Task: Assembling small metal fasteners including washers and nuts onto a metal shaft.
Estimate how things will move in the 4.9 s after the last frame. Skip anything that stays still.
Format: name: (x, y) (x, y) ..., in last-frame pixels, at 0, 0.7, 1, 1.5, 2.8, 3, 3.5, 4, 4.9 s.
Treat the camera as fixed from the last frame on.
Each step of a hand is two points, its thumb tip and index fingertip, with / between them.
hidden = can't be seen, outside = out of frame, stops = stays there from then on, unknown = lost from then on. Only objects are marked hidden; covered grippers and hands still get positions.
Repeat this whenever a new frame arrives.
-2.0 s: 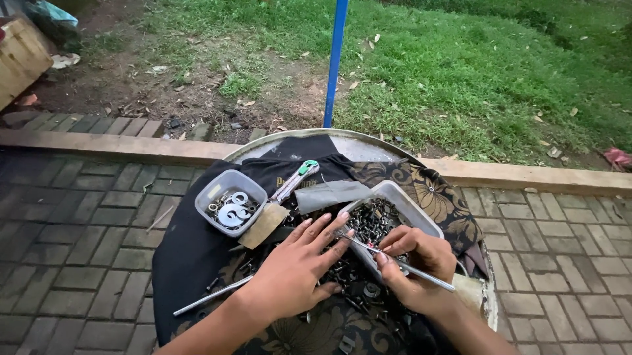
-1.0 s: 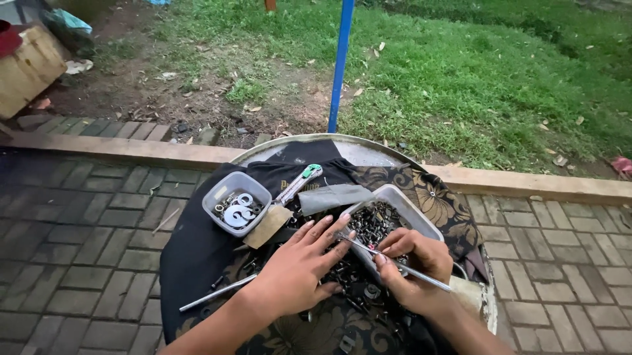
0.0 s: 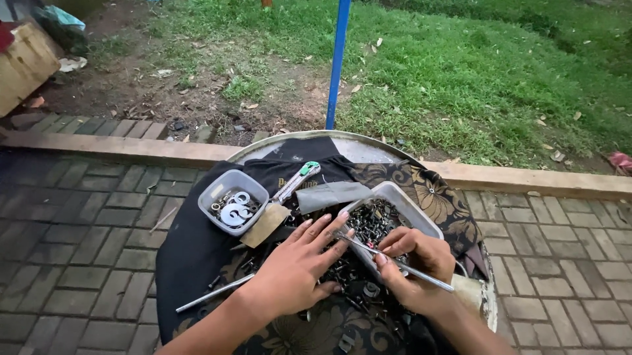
left hand: (341, 286)/(353, 234) (340, 287)/(354, 235) (339, 284)/(353, 238) (338, 285)/(352, 238) (338, 288)/(354, 236) (339, 287)/(353, 237) (342, 288)/(353, 236) (344, 264)/(347, 243) (345, 329)/(327, 290)

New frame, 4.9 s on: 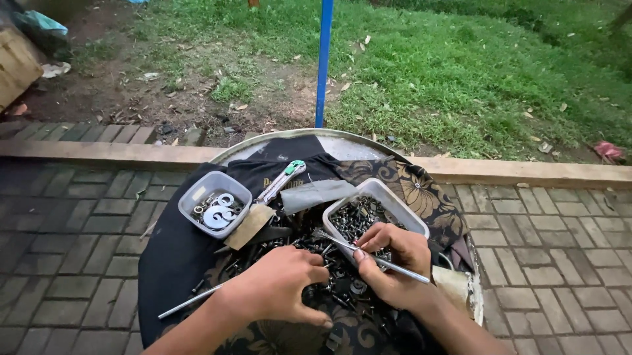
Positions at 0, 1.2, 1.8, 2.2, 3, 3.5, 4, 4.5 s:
thin silver metal rod tool: (374, 257) (371, 258) (370, 259) (373, 259) (371, 259) (366, 259) (371, 261) (377, 271)
left hand: (331, 328)/(313, 289) (302, 302)/(309, 282) (302, 301)/(303, 284) (302, 301)/(303, 283) (303, 302)/(304, 282) (303, 300)/(307, 282) (309, 285)/(310, 262) (315, 276)/(311, 257)
right hand: (357, 251)/(371, 257) (355, 253)/(366, 257) (356, 253)/(368, 259) (356, 254)/(370, 259) (355, 254)/(369, 259) (351, 254)/(366, 259) (354, 256)/(369, 262) (362, 268)/(375, 271)

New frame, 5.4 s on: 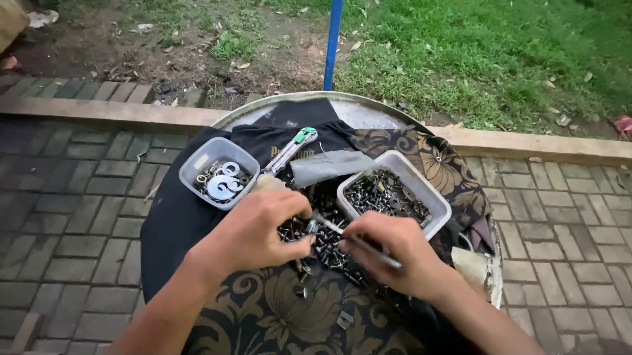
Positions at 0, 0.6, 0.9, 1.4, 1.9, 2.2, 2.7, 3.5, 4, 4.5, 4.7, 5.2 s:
thin silver metal rod tool: (357, 241) (323, 294) stops
round metal fastener with washer: (312, 227) (321, 247) (331, 260) (335, 252) (335, 235) (340, 237) (345, 238) (347, 241) (347, 237) (344, 239) (344, 236) (348, 243)
small flat grey piece: hidden hidden hidden (355, 257) (350, 240) (354, 245) (359, 243) (362, 237) (360, 242) (362, 241) (359, 245) (360, 249)
left hand: (312, 240)/(307, 222) (327, 270)/(324, 238) (331, 278)/(330, 249) (334, 269)/(335, 240) (331, 248)/(337, 224) (339, 249)/(341, 227) (343, 249)/(346, 228) (345, 254)/(350, 226) (340, 248)/(349, 226) (339, 249)/(352, 226) (335, 243)/(358, 218) (338, 251)/(341, 232)
right hand: (343, 249)/(345, 245) (349, 323)/(354, 313) (353, 289)/(352, 291) (362, 256)/(361, 250) (353, 236)/(365, 235) (354, 242)/(371, 243) (359, 240)/(379, 243) (364, 232)/(386, 236) (361, 240)/(369, 244) (367, 238)/(368, 236) (363, 244)/(364, 241) (364, 242)/(372, 239)

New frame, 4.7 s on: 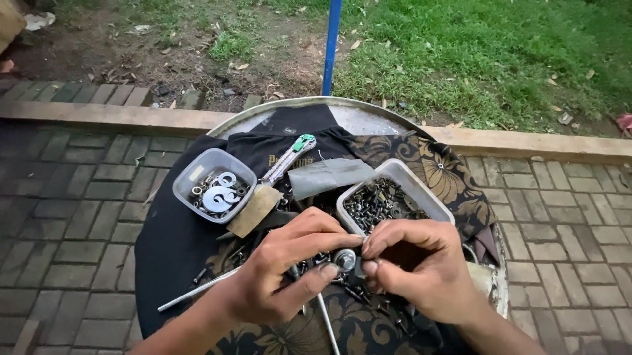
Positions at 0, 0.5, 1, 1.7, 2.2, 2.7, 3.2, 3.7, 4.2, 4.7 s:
round metal fastener with washer: (345, 259) (349, 266) (349, 261) (351, 264) (350, 256) (346, 267) (346, 271) (342, 275) (339, 264) (334, 256)
small flat grey piece: (360, 266) (361, 270) (360, 271) (365, 267) (359, 272) (359, 265) (358, 268) (355, 267) (355, 259) (348, 258)
left hand: (335, 269)/(359, 239) (339, 275)/(341, 254) (342, 271)/(343, 250) (343, 271)/(348, 254) (343, 270)/(343, 250) (349, 283)/(348, 257) (346, 287)/(347, 259) (347, 289)/(342, 264) (346, 284)/(343, 251) (342, 271)/(334, 247)
right hand: (365, 265)/(365, 262) (365, 263)/(374, 259) (368, 263)/(367, 264) (372, 263)/(378, 258) (366, 266)/(371, 264) (366, 264)/(373, 259) (362, 266)/(371, 263) (361, 260)/(366, 260) (355, 251)/(356, 250) (349, 254)/(350, 253)

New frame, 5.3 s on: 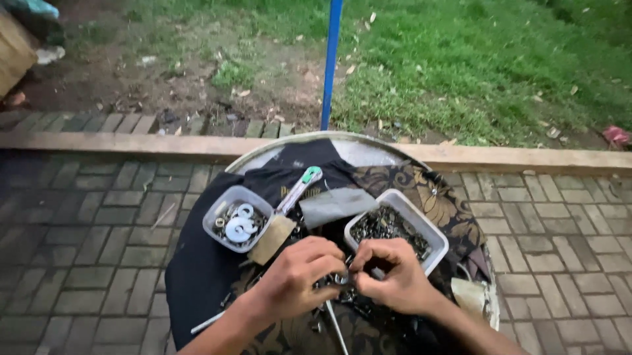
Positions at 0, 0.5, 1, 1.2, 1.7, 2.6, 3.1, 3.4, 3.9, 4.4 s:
round metal fastener with washer: (340, 277) (341, 277) (338, 276) (340, 274) (343, 271) (341, 268) (341, 267) (343, 267) stops
small flat grey piece: (352, 279) (352, 277) (350, 276) (351, 275) (353, 271) (351, 270) (351, 269) (353, 268) (355, 268) (357, 262)
left hand: (344, 286)/(341, 271) (349, 283)/(341, 270) (348, 285)/(338, 270) (351, 284)/(341, 269) (350, 280)/(342, 266) (347, 280)/(345, 262) (345, 278)/(347, 261) (349, 279)/(350, 259) (350, 278)/(351, 256) (345, 275)/(351, 247)
right hand: (353, 273)/(356, 276) (357, 273)/(355, 277) (354, 271)/(353, 275) (356, 269)/(356, 273) (356, 266)/(356, 268) (355, 267)/(355, 267) (354, 266)/(357, 266) (359, 264)/(360, 265) stops

